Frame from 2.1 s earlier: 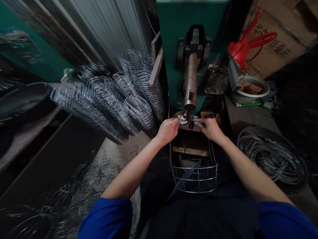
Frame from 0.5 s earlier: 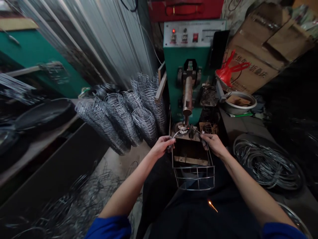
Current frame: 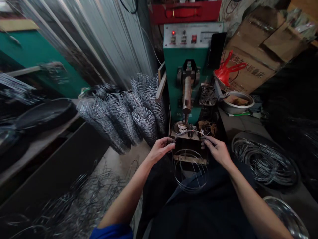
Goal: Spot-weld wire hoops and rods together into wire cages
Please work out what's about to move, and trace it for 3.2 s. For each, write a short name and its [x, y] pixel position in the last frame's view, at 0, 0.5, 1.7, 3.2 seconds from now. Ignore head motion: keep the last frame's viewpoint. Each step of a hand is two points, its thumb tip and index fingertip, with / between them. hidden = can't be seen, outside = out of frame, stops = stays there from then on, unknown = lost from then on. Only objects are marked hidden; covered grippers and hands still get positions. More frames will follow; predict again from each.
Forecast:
wire cage: [191, 161] [192, 159] [188, 161] [178, 132]
left hand: [174, 145]/[174, 142] [184, 168]/[181, 159] [187, 171]/[178, 161] [177, 140]/[168, 135]
right hand: [205, 140]/[202, 138] [217, 150]/[215, 142] [262, 179]/[261, 176] [191, 131]/[185, 129]

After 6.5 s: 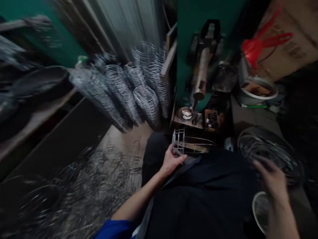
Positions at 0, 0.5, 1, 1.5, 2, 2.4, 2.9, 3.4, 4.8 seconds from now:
wire cage: [188, 145] [186, 133] [184, 125] [186, 128] [190, 130] [189, 130] [186, 128] [182, 120] [184, 113]
left hand: [188, 156]/[179, 145] [185, 144]/[175, 134] [184, 137]/[174, 127] [187, 139]/[177, 128] [190, 142]/[181, 130] [188, 142]/[178, 130] [186, 140]/[175, 128] [182, 132]/[172, 122] [180, 123]/[172, 115]

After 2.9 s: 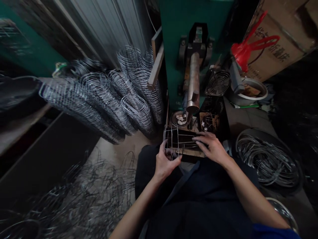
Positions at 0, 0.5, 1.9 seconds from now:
wire cage: [181, 141] [176, 133] [176, 124]
left hand: [181, 155]/[168, 140] [177, 147]/[164, 135] [174, 136]/[164, 126]
right hand: [197, 142]/[193, 140] [195, 133]/[187, 130] [196, 122]/[194, 123]

